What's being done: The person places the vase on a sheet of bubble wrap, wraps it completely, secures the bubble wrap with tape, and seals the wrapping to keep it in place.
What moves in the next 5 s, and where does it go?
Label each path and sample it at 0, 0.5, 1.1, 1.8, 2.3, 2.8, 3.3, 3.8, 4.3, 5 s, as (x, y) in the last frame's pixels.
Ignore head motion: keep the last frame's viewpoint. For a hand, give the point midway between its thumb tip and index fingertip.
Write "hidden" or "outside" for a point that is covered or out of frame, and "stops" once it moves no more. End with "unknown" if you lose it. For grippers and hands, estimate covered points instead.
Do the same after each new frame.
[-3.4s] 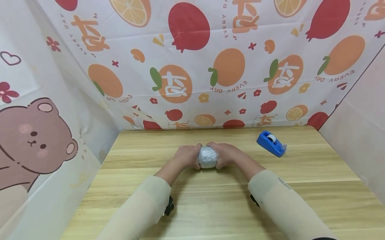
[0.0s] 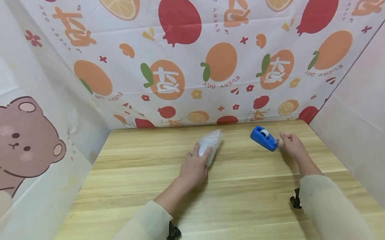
strip of clear tape: hidden (275, 140) (276, 140) (276, 140) (275, 140) (275, 144) (260, 131) (220, 144) (215, 147) (211, 147)
right hand: (274, 136) (266, 143) (268, 142) (267, 142) (267, 141) (269, 140) (250, 132) (212, 147) (207, 149) (204, 150)

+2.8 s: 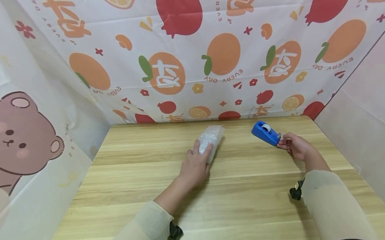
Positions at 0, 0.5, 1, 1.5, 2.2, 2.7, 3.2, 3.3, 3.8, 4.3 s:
strip of clear tape: (279, 141) (263, 128) (221, 142) (216, 144) (213, 144) (212, 144) (214, 146) (215, 146) hidden hidden
right hand: (273, 137) (253, 129) (213, 145) (208, 146) (205, 147) (208, 150) (207, 152) (207, 152) (208, 154) (204, 155)

